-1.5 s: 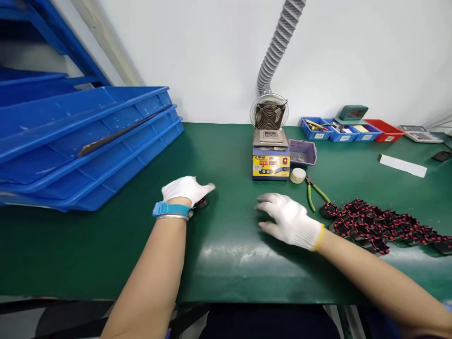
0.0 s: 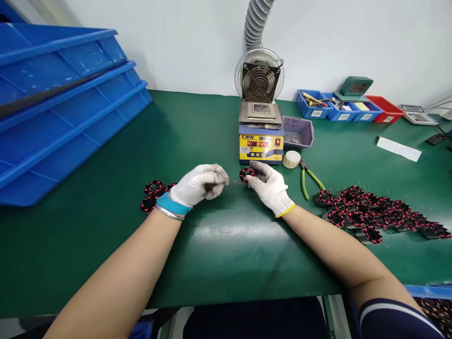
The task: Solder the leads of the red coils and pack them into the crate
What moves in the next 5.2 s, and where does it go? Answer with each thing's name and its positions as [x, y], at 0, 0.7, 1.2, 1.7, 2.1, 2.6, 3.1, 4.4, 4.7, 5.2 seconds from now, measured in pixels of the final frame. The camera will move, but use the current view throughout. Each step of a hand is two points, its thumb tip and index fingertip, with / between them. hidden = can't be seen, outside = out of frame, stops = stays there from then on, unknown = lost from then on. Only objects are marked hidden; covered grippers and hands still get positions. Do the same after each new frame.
red and black coil: [247, 175] [251, 172] [253, 169] [254, 167] [270, 99] [262, 91] [249, 104] [267, 96] [266, 101] [266, 101]
left hand: [226, 173]/[227, 180] [242, 172]/[238, 181] [214, 161]/[227, 169] [225, 167]/[225, 171] [245, 168]/[244, 173] [246, 170]/[246, 174] [245, 168]/[240, 158] [248, 173]/[240, 156] stops
right hand: [247, 177]/[249, 163] [250, 173]/[252, 160] [252, 170]/[257, 157] [253, 170]/[259, 156] [269, 105]/[271, 87] [264, 100]/[262, 92] [247, 104]/[252, 87] [266, 96]/[272, 94] [264, 102]/[271, 99] [265, 100]/[271, 97]

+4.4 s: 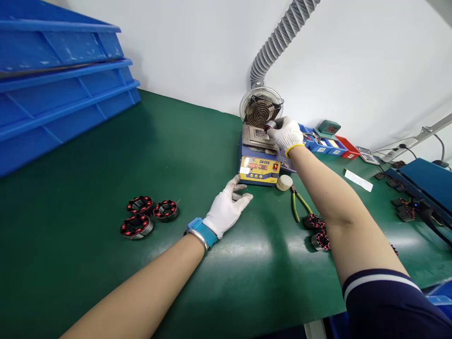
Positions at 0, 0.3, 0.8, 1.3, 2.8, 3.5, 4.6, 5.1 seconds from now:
red and black coil: [270, 127] [268, 131] [268, 130] [275, 133] [316, 235] stops
red and black coil: [166, 210] [166, 210] [166, 210] [166, 210] [234, 201] [248, 196] stops
left hand: [250, 195]/[241, 176] [250, 195]/[241, 178] [249, 196]/[242, 179] [249, 195]/[242, 179] [249, 208]/[241, 194] [244, 206]/[241, 209] [257, 204]/[256, 203] [264, 216]/[256, 211]
right hand: [270, 127]/[273, 126] [266, 131]/[271, 129] [268, 129]/[272, 127] [276, 134]/[278, 131] [250, 208]/[251, 192] [254, 200]/[254, 186] [260, 194]/[253, 184] [261, 194]/[252, 186]

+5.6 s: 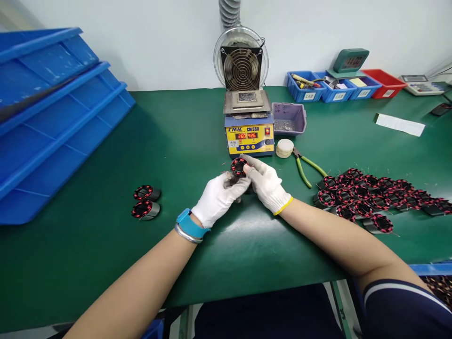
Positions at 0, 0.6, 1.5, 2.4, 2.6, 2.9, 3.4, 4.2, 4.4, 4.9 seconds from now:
red and black coil: [239, 169] [238, 171] [240, 167] [241, 163] [250, 143] [248, 95] [246, 68] [234, 100] [224, 136] [225, 154]
left hand: [252, 182]/[243, 183] [231, 180]/[225, 188] unknown
right hand: [244, 164]/[240, 154] [238, 175]/[240, 156] [240, 174]/[245, 153] [242, 165]/[250, 147] [248, 143]/[257, 125] [246, 100]/[250, 75] [251, 84]/[243, 60] [231, 101]/[237, 83] [219, 138]/[228, 121] [222, 157]/[226, 146]

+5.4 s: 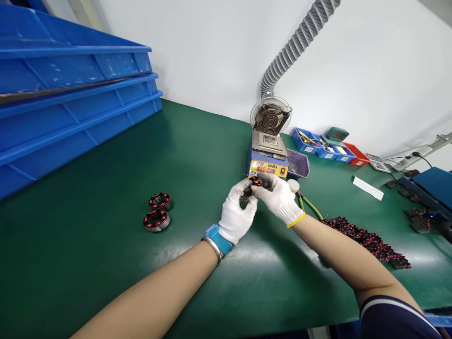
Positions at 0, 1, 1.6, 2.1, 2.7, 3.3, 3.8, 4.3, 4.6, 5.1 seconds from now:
red and black coil: [257, 183] [276, 124] [268, 138] [247, 187] [285, 136] [283, 139] [282, 140] [288, 144] [299, 219] [325, 238]
left hand: [254, 196]/[250, 181] [256, 197]/[248, 182] [256, 195]/[246, 180] [248, 194]/[236, 177] [259, 200]/[248, 180] [259, 200]/[249, 182] [259, 200]/[250, 182] [259, 200]/[250, 183] [261, 202]/[252, 184] [254, 207]/[248, 187]
right hand: [252, 188]/[255, 174] [279, 134]/[275, 126] [269, 142]/[269, 130] [246, 185]/[247, 189] [284, 137]/[286, 139] [280, 141]/[284, 142] [280, 141]/[284, 140] [288, 143]/[287, 146] [303, 219]/[292, 213] [328, 243]/[319, 233]

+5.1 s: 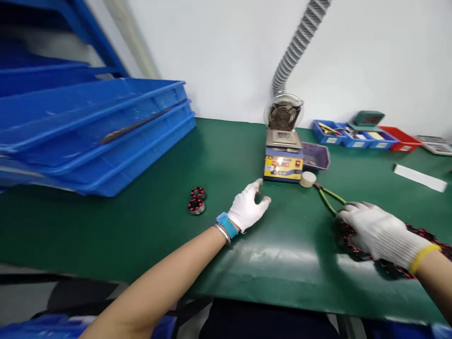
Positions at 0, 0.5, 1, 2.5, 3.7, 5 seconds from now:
red and black coil: [347, 229] [346, 240] [346, 240] hidden hidden hidden
red and black coil: [198, 194] [226, 193] [259, 194] [264, 188] [266, 191] [261, 196]
left hand: [266, 196]/[261, 179] [229, 200]/[227, 181] [265, 199]/[261, 184] [255, 175]/[254, 185] [248, 174]/[260, 188] [257, 193]/[255, 194]
right hand: [349, 233]/[339, 223] [252, 215]/[253, 199] [267, 199]/[267, 190] [267, 189]/[269, 180] [270, 189]/[266, 182] [267, 191]/[264, 184]

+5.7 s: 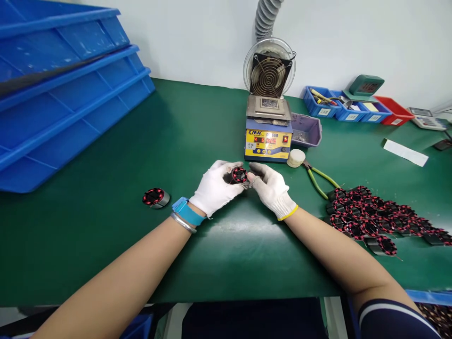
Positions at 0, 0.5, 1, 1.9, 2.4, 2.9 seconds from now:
red and black coil: [239, 175] [244, 178] [241, 183] [249, 175] [251, 173] [271, 124]
left hand: [247, 184]/[242, 166] [244, 186]/[241, 170] [243, 203]/[232, 190] [240, 175]/[230, 181] [234, 168]/[222, 184] [241, 167]/[242, 177]
right hand: [248, 175]/[248, 164] [243, 182]/[246, 167] [241, 184]/[244, 170] [248, 175]/[252, 163] [248, 174]/[255, 160] [267, 127]/[272, 111]

